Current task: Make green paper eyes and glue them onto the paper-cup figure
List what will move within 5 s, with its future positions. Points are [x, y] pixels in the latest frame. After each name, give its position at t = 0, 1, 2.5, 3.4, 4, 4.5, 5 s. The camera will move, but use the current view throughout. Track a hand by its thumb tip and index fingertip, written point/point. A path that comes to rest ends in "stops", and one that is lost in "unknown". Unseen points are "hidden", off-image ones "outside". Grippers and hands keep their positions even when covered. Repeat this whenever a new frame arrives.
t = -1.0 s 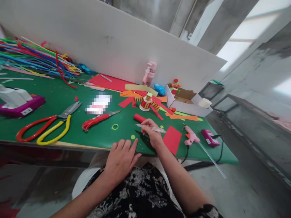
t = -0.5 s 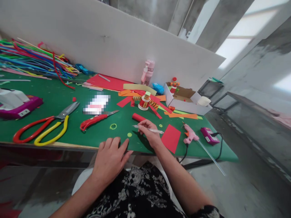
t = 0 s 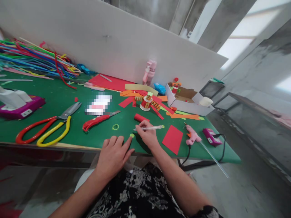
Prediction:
right hand: [136, 125]/[140, 130] [134, 129]/[138, 132] stops

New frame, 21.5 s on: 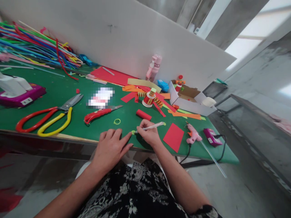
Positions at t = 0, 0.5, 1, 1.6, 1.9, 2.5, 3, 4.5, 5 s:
white pen-style craft knife: [150, 127] [151, 127] [150, 127] [150, 127] [150, 127] [150, 127] [149, 128] [175, 126] [181, 127]
small green paper circle: [133, 132] [133, 132] [133, 132] [133, 132] [133, 132] [134, 132] [133, 132] [131, 132] [134, 122]
left hand: [130, 142]/[131, 133] [130, 142]/[131, 133] [129, 142]/[131, 133] [130, 142]/[131, 133] [130, 143]/[130, 133] [130, 142]/[130, 133] [130, 142]/[130, 133] [125, 143]/[129, 133] [128, 130]/[133, 123]
right hand: [137, 127]/[141, 130] [138, 126]/[142, 130] [138, 126]/[142, 129] [137, 126]/[141, 129] [137, 126]/[141, 129] [137, 126]/[141, 129] [136, 126]/[141, 130] [177, 124]/[170, 120] [185, 122]/[177, 121]

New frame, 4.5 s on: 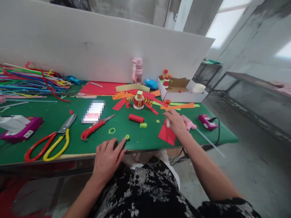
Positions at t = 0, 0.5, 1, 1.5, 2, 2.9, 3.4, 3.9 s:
white pen-style craft knife: [168, 121] [175, 120] [175, 110] stops
small green paper circle: [127, 137] [128, 127] [135, 118] [142, 121] [146, 121] [142, 124] [142, 126] [135, 131]
left hand: [123, 147]/[125, 138] [123, 136]/[126, 128] [130, 123]/[133, 118] [133, 124]/[138, 120] [126, 113]/[126, 115] [140, 119]/[140, 122] [140, 122]/[139, 126] [131, 122]/[129, 127]
right hand: [169, 118]/[162, 116] [178, 114]/[171, 115] [145, 113]/[146, 116] [143, 120]/[145, 122] [146, 121]/[148, 123] [144, 123]/[144, 125] [143, 125]/[143, 126] [157, 117]/[156, 121]

